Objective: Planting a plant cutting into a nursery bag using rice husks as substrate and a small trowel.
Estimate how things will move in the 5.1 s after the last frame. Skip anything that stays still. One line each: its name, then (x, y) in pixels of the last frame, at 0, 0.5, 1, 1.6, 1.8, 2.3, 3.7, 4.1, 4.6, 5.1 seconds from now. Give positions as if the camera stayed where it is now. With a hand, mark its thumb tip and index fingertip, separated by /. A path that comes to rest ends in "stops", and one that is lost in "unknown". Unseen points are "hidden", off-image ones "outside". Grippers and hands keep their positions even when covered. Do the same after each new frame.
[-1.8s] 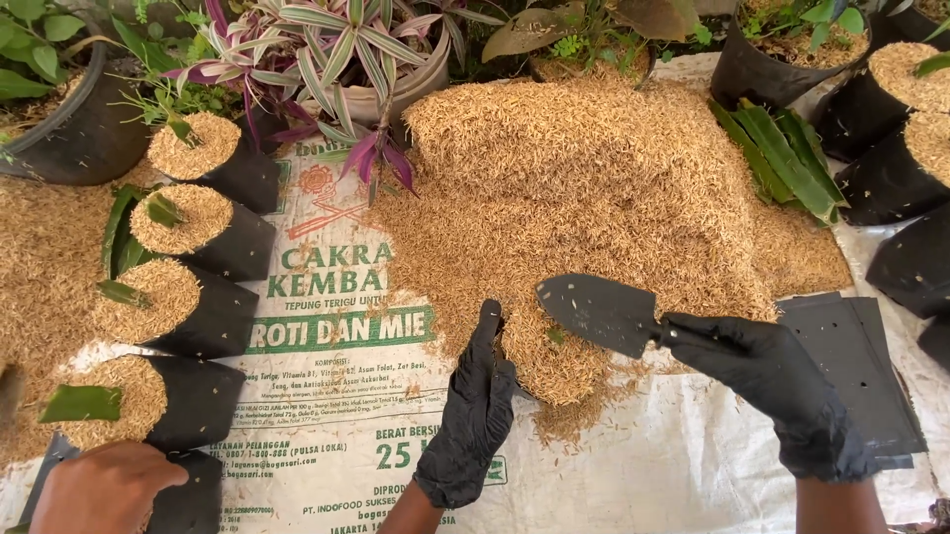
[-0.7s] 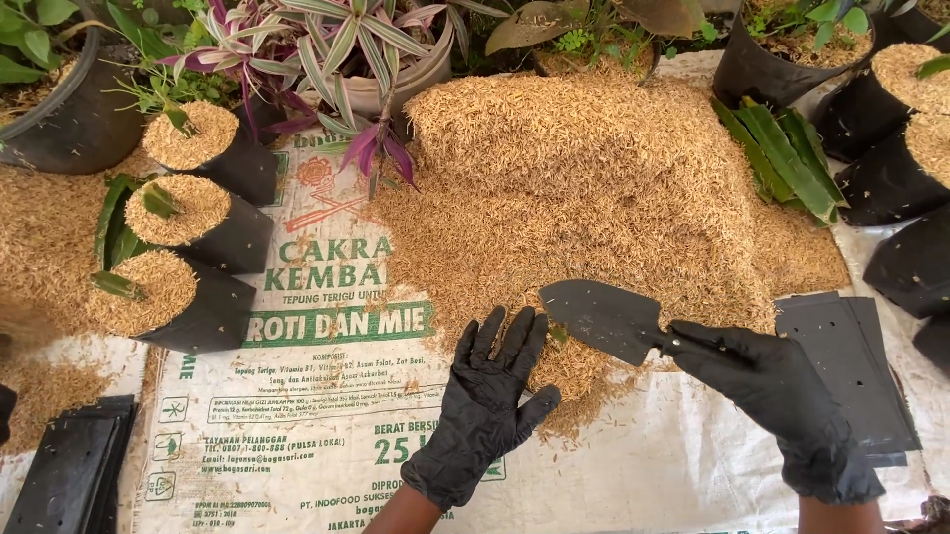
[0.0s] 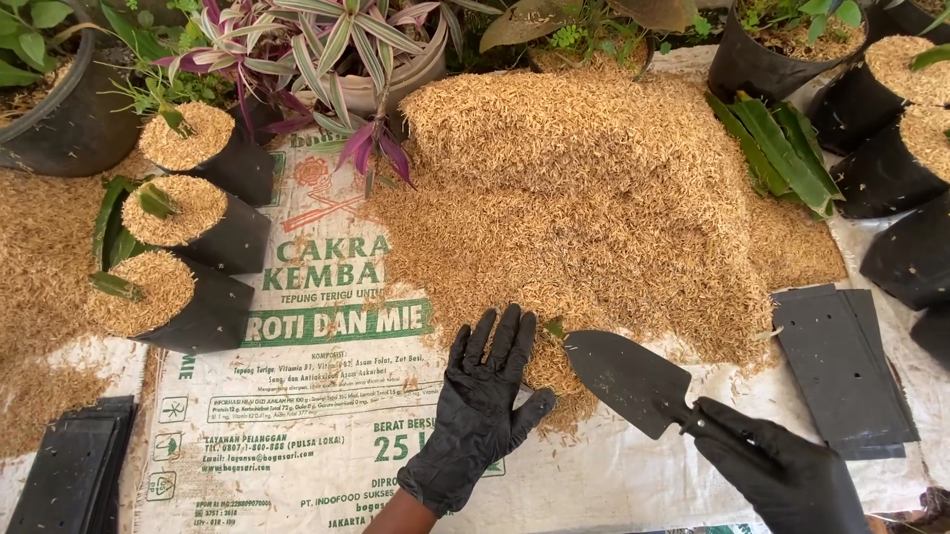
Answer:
small black trowel: (658, 402) (642, 427) (593, 421) (655, 422) (661, 403) (639, 345) (653, 367) (657, 421) (541, 429) (431, 447)
left hand: (552, 393)/(532, 320) (547, 402)/(531, 329) (508, 399)/(493, 325) (547, 383)/(535, 316) (549, 382)/(535, 316) (531, 394)/(523, 329) (551, 402)/(535, 326) (538, 399)/(522, 328) (460, 454)/(473, 417) (477, 474)/(473, 441)
right hand: (705, 457)/(700, 407) (686, 489)/(684, 429) (632, 478)/(633, 429) (697, 488)/(694, 430) (703, 461)/(697, 415) (689, 381)/(682, 344) (696, 407)/(693, 370) (701, 488)/(698, 432) (587, 519)/(579, 466) (534, 481)/(527, 474)

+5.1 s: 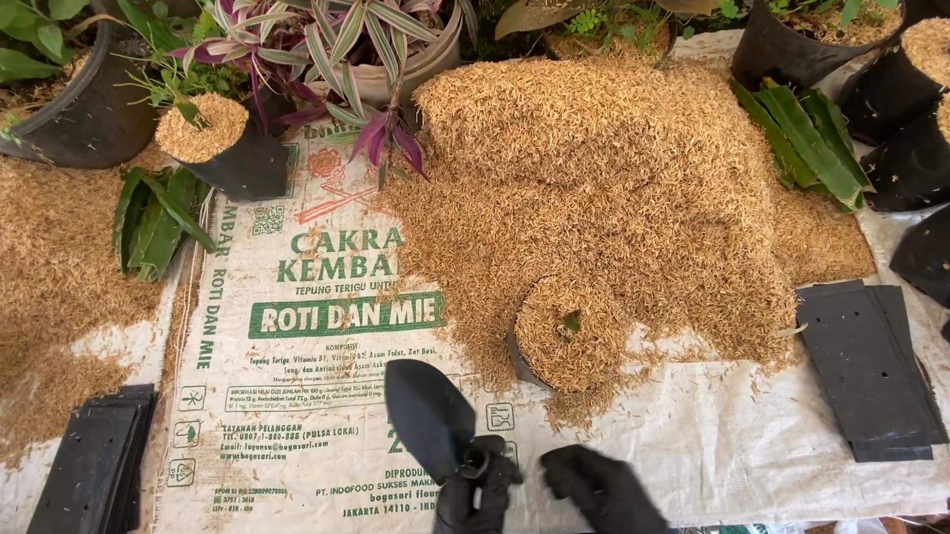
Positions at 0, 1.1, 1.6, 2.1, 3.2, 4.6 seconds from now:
small black trowel: (448, 442) (492, 373) (502, 342) (486, 402) (675, 407) (688, 337)
left hand: (494, 470)/(490, 437) (476, 443)/(456, 392) (473, 398)/(467, 354) (490, 459)/(467, 422) (568, 417)/(578, 374) (585, 387)/(552, 310)
right hand: (552, 478)/(545, 471) (594, 412)/(616, 361) (576, 406)/(606, 347) (523, 471)/(507, 448) (703, 457)/(705, 443) (719, 368)/(717, 366)

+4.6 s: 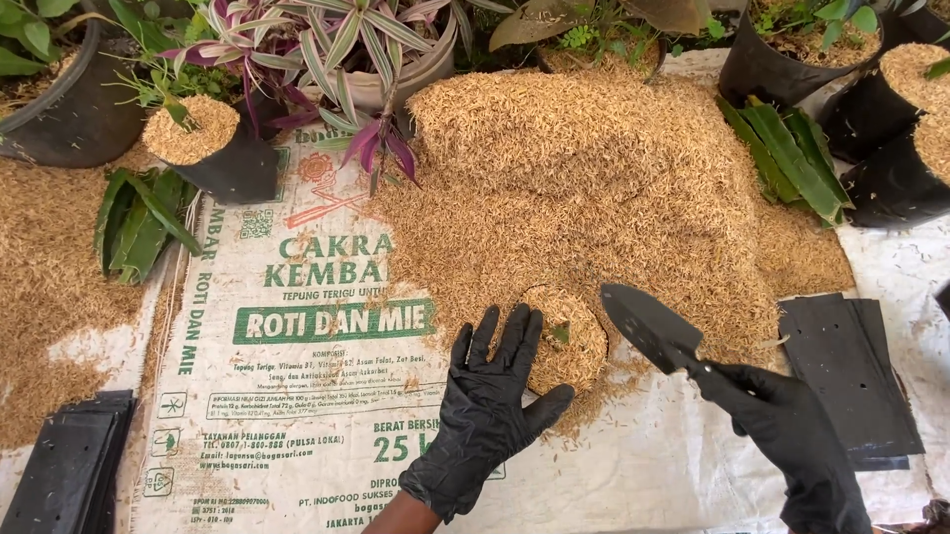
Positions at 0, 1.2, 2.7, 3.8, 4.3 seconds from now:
small black trowel: (671, 344) (613, 432) (691, 408) (652, 331) (605, 321)
left hand: (570, 393)/(538, 316) (494, 409)/(480, 365) (544, 417)/(536, 350) (531, 415)/(521, 350) (532, 417)/(523, 350)
right hand: (700, 375)/(698, 373) (672, 468)/(659, 442) (698, 463)/(692, 424) (693, 383)/(699, 343) (649, 356)/(639, 322)

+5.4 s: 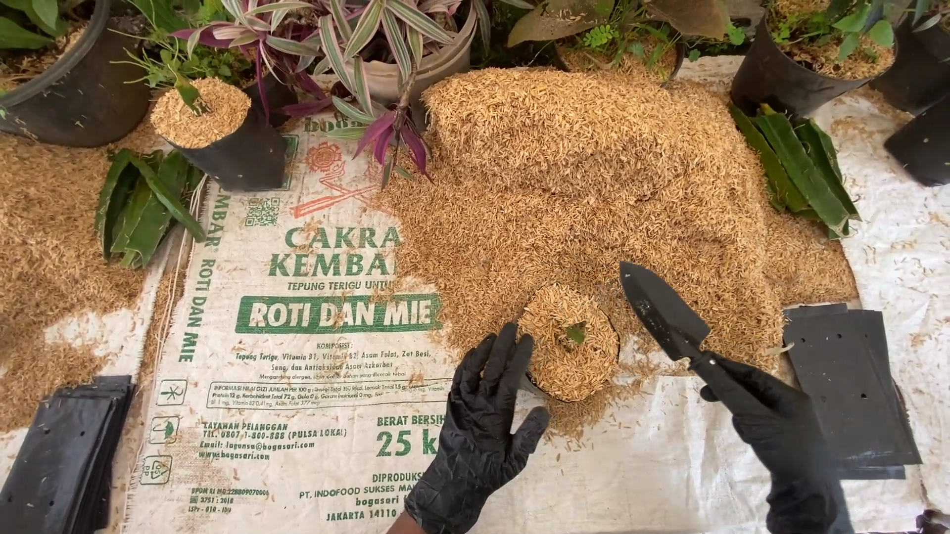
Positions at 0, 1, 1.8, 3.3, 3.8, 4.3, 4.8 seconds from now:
small black trowel: (680, 332) (643, 369) (643, 369) hidden (646, 363) (646, 360) (563, 379)
husk-filled nursery bag with cutting: (567, 347) (564, 351) (317, 377) (199, 207) (198, 206) (195, 207) (203, 204)
left hand: (542, 412)/(525, 344) (558, 402)/(506, 312) (366, 421)/(279, 381) (266, 232)/(170, 234) (262, 240)/(162, 251) (212, 245)/(196, 235) (353, 399)/(337, 358)
right hand: (708, 375)/(706, 359) (565, 397)/(610, 325) (355, 411)/(339, 316) unknown

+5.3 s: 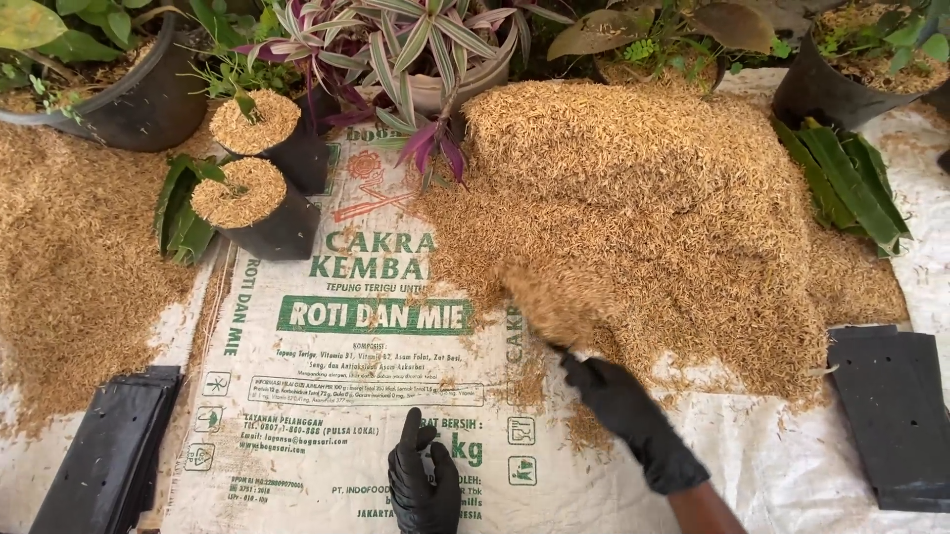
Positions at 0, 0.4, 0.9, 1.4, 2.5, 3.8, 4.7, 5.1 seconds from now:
small black trowel: (552, 335) (625, 306) (598, 369) (598, 371) (677, 369) (737, 388) stops
empty black nursery bag: (894, 409) (894, 409) (894, 409) (894, 409) (894, 409) (922, 388) outside outside
right hand: (568, 366)/(570, 390) (644, 340)/(628, 361) (620, 409)/(600, 416) (614, 393)/(615, 423) (710, 394)/(734, 425) (872, 412)/(885, 407) (936, 447)/outside (932, 443)/outside

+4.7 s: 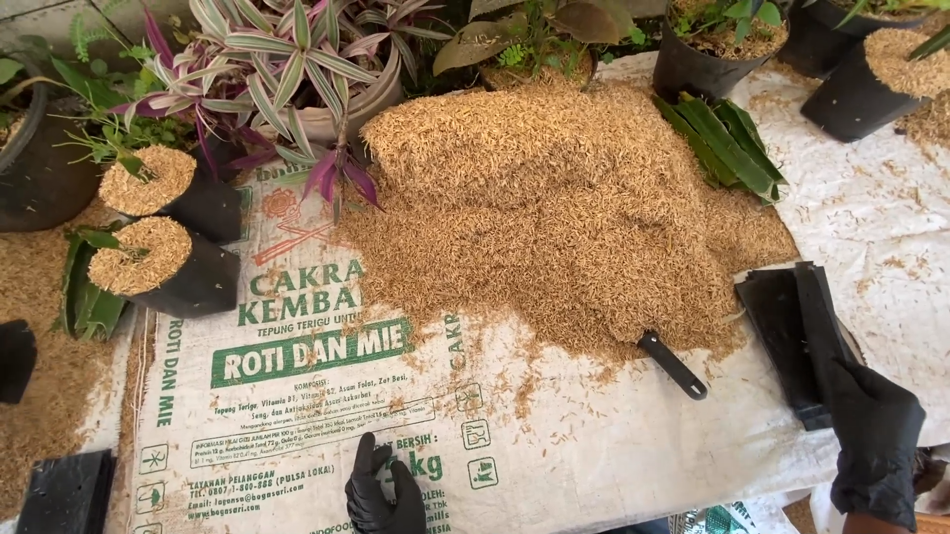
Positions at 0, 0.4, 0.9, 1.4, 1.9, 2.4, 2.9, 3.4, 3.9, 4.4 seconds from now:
empty black nursery bag: (821, 329) (825, 322) (558, 338) (475, 365) (452, 392) (462, 380) (447, 384) (460, 381) (465, 372) (492, 372)
left hand: (396, 464)/(366, 438) (398, 465)/(368, 440) (530, 441)/(509, 396) (490, 402)/(492, 414) (508, 421)/(499, 402) (502, 421)/(494, 418) (500, 422)/(487, 395) (493, 433)/(482, 401) (471, 427)/(472, 425) (434, 424)/(432, 424)
right hand: (828, 365)/(844, 366) (814, 363)/(835, 351) (588, 363)/(582, 361) (537, 410)/(555, 370) (514, 426)/(513, 405) (520, 408)/(526, 390) (508, 425)/(508, 409) (508, 423)/(499, 412) (518, 410)/(522, 376) (558, 387)/(562, 365)

